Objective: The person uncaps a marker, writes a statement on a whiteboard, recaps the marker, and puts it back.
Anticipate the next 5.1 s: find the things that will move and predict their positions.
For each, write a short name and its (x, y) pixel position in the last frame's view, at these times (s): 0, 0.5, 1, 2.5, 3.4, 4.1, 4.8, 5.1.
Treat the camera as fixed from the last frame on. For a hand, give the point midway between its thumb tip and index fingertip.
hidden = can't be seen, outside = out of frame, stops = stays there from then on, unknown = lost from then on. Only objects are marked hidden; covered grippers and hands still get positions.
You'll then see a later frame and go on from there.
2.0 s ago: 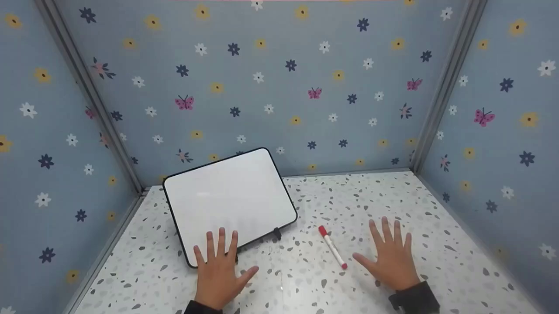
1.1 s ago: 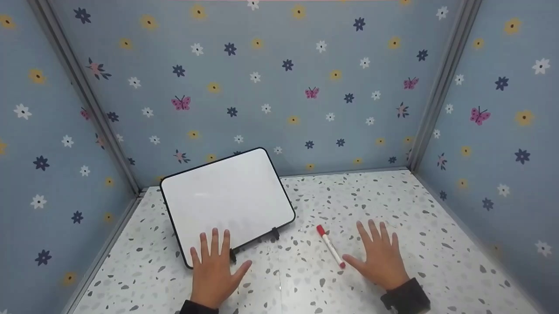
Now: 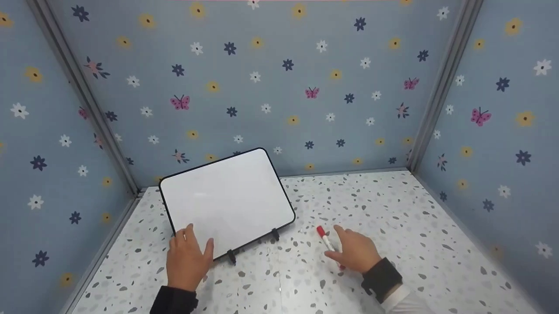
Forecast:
black-framed whiteboard with stand: (227, 205) (227, 205) (228, 205) (228, 205) (264, 210) (295, 219) (308, 227) (312, 230)
white marker with red end: (330, 246) (329, 244) (328, 244) (344, 238) (352, 235) (359, 239) (359, 245) (355, 247)
red marker cap: (321, 231) (320, 231) (320, 231) (333, 222) (341, 218) (346, 221) (343, 227) (339, 230)
left hand: (195, 228) (166, 226) (169, 225) (171, 225) (203, 220) (231, 223) (243, 231) (244, 233)
right hand: (324, 236) (321, 244) (322, 246) (336, 238) (344, 235) (351, 237) (351, 245) (347, 247)

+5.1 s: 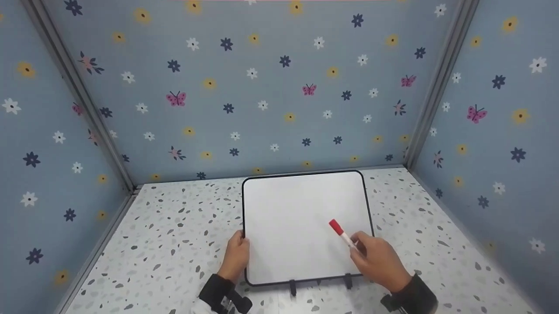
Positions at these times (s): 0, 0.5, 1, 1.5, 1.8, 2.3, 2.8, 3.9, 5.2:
white marker with red end: (351, 243) (343, 242) (335, 238) (326, 238) (319, 244) (314, 255) (314, 263) (333, 253) (337, 251)
red marker cap: (335, 227) (328, 224) (317, 224) (306, 227) (298, 236) (295, 254) (296, 261) (264, 249) (211, 248)
left hand: (241, 230) (241, 230) (236, 217) (273, 220) (288, 234) (290, 247) (288, 259) (257, 248) (204, 246)
right hand: (344, 244) (336, 240) (328, 237) (319, 236) (312, 241) (309, 253) (304, 261) (327, 252) (330, 251)

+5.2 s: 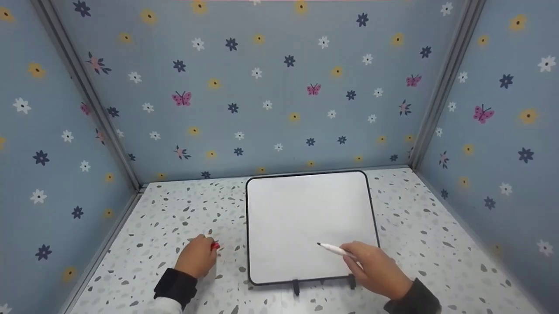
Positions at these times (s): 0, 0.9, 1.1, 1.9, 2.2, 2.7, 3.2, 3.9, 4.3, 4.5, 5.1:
white marker with red end: (341, 251) (339, 250) (340, 249) (334, 238) (332, 238) (326, 244) (322, 247) (311, 241) (298, 236) (295, 233) (283, 225)
red marker cap: (216, 246) (211, 253) (210, 254) stops
left hand: (209, 244) (204, 251) (205, 245) (242, 223) (244, 223) stops
right hand: (334, 250) (333, 247) (334, 244) (324, 245) (321, 243) (319, 240) (311, 244) (288, 236) (284, 229) (279, 225) (269, 216)

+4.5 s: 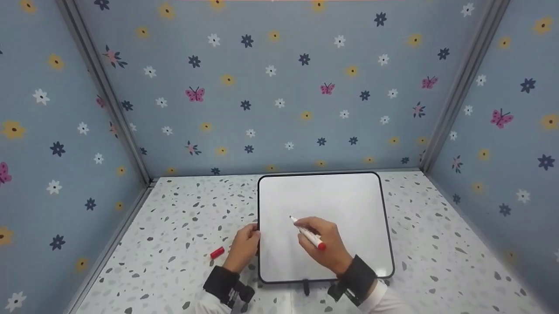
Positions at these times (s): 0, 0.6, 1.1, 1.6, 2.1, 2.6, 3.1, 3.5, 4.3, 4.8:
white marker with red end: (307, 233) (296, 224) (288, 218) (287, 217) (288, 223) (288, 231) (290, 231) (291, 226) stops
right hand: (291, 224) (281, 215) (274, 209) (273, 208) (274, 214) (274, 223) (276, 223) (277, 217) (277, 217) (282, 216)

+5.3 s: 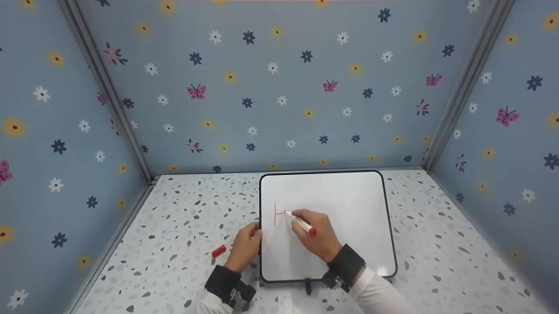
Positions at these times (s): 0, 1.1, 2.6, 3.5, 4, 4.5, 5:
right hand: (286, 213) (285, 210) (286, 224) (289, 219) (289, 219) (292, 219) (295, 216)

